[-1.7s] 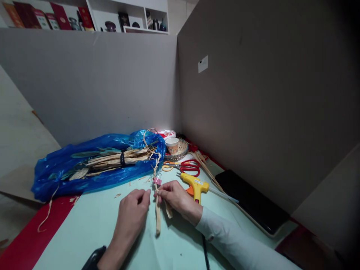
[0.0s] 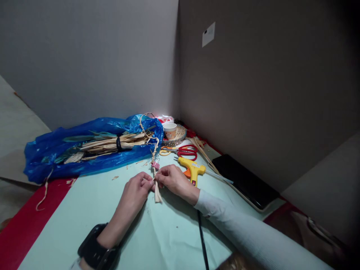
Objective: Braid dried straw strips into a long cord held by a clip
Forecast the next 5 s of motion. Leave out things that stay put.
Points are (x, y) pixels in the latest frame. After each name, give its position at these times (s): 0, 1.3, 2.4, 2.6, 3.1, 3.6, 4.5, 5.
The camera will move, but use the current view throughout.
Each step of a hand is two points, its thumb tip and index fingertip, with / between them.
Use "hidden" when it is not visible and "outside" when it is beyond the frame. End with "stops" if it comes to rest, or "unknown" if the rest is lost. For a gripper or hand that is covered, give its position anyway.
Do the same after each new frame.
braided straw cord: (154, 155) (148, 156) (146, 155) (147, 155) (147, 155) (144, 155) (145, 156) (140, 158)
left hand: (156, 181)/(154, 184) (161, 176)/(157, 181) (156, 179)/(152, 186) (158, 180)/(155, 187) (158, 185)/(153, 196) (153, 178)/(152, 191) (163, 181)/(156, 188) (159, 183)/(155, 190)
right hand: (158, 177)/(157, 186) (157, 178)/(153, 184) (154, 186)/(156, 189) (157, 175)/(157, 184) (160, 180)/(163, 191) (160, 181)/(157, 191) (164, 182)/(162, 184) (159, 202)/(157, 197)

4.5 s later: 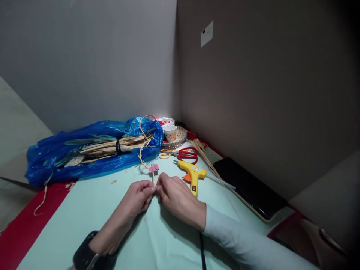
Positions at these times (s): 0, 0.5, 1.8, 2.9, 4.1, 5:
dried straw strip: (204, 157) (204, 157) (204, 157) (204, 157) (195, 133) (171, 182)
dried straw strip: (206, 156) (206, 156) (206, 156) (206, 156) (197, 133) (185, 141)
left hand: (160, 187)/(153, 194) (156, 188)/(152, 196) (156, 195)/(161, 203) (161, 188)/(155, 191) (156, 184)/(152, 195) (154, 184)/(149, 192)
right hand: (161, 187)/(160, 189) (156, 209)/(154, 203) (158, 192)/(155, 197) (159, 189)/(156, 198) (197, 134)/(193, 140) (188, 144)/(189, 133)

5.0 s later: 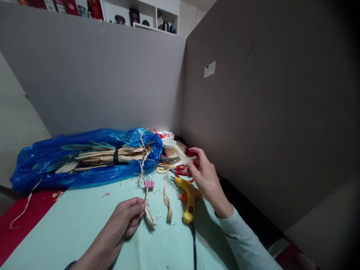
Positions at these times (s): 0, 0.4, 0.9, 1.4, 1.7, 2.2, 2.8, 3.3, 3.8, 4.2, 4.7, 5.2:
dried straw strip: (167, 200) (165, 208) (159, 203) (159, 197) (153, 200) (152, 202) (154, 205) (154, 209) (151, 215) (148, 210) (145, 215) (142, 252)
dried straw strip: (184, 157) (212, 174) stops
left hand: (149, 201)/(143, 209) (150, 202)/(144, 211) (150, 203)/(146, 206) (150, 203)/(146, 207) (150, 203)/(148, 207) (150, 198)/(146, 209) (151, 202)/(149, 206) (152, 203)/(150, 208) (152, 202)/(150, 208) stops
right hand: (187, 162)/(188, 151) (161, 191)/(163, 192) (167, 210)/(161, 210) (165, 201)/(165, 207) (159, 203)/(162, 214) (154, 207)/(159, 219) (170, 220)/(159, 207) (166, 226)/(161, 229) (164, 235)/(157, 219) (158, 227)/(150, 217) (151, 229)/(150, 229) (148, 204)/(152, 218)

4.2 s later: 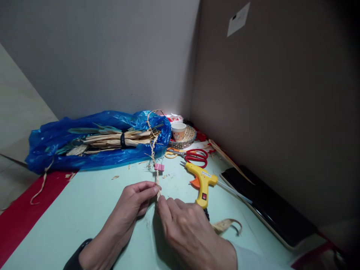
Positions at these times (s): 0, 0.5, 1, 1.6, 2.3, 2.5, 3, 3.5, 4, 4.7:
braided straw cord: (153, 157) (152, 156) (150, 157) (145, 157) (142, 159) (141, 158) (140, 159) (144, 160) (141, 158) (142, 158)
dried straw strip: (159, 197) (156, 200) (158, 235) (171, 244) (187, 243) (192, 242) (204, 245) (200, 249) (200, 241) (204, 244)
left hand: (162, 187)/(159, 191) (162, 188)/(160, 191) (159, 186)/(160, 190) (160, 190)/(161, 197) (160, 190)/(160, 194) (160, 191)/(160, 194) (160, 193)/(156, 191) (157, 197)/(157, 199) (157, 209)/(165, 207) (163, 188)/(159, 195)
right hand: (170, 212)/(160, 202) (163, 214)/(161, 214) (158, 190)/(163, 204) (160, 194)/(165, 209) (159, 214)/(152, 205) (161, 185)/(162, 194) (159, 192)/(161, 206) (160, 193)/(160, 203) (158, 192)/(157, 200) (157, 193)/(156, 199)

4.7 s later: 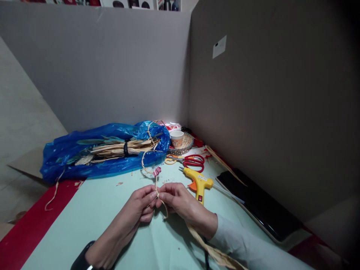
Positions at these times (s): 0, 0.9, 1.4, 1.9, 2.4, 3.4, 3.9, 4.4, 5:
dried straw strip: (200, 240) (220, 247) (185, 240) (153, 234) (156, 240) (139, 235) (136, 233) hidden hidden
dried straw strip: (224, 165) (224, 165) (224, 165) (224, 165) (224, 165) (224, 165) (224, 165) (224, 165) (188, 154)
left hand: (163, 191)/(159, 198) (159, 195)/(153, 204) (158, 197)/(153, 209) (159, 194)/(154, 203) (156, 200)/(157, 216) (162, 195)/(162, 197) (163, 197)/(159, 204) (162, 197)/(156, 208) (161, 195)/(157, 201)
right hand: (158, 196)/(156, 202) (164, 194)/(161, 203) (160, 209)/(159, 214) (156, 199)/(155, 196) (159, 200)/(158, 208) (157, 196)/(158, 200) (158, 198)/(158, 195) (168, 182)/(169, 182) (192, 158)/(194, 163)

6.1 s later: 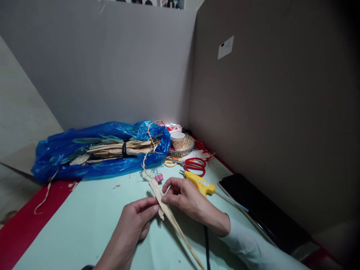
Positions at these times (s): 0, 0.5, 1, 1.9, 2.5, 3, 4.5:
dried straw strip: (172, 218) (172, 217) (162, 203) (167, 220) (170, 226) (176, 224) (167, 229)
left hand: (163, 204)/(162, 203) (163, 203)/(161, 206) (164, 205)/(164, 205) (163, 207)/(162, 208) (161, 200)/(156, 213) (161, 200)/(155, 214) (163, 206)/(163, 210)
right hand: (163, 199)/(165, 197) (168, 195)/(169, 198) (167, 203)/(166, 200) (163, 211)/(160, 206) (162, 210)/(164, 205) (169, 202)/(169, 207) (165, 205)/(165, 206)

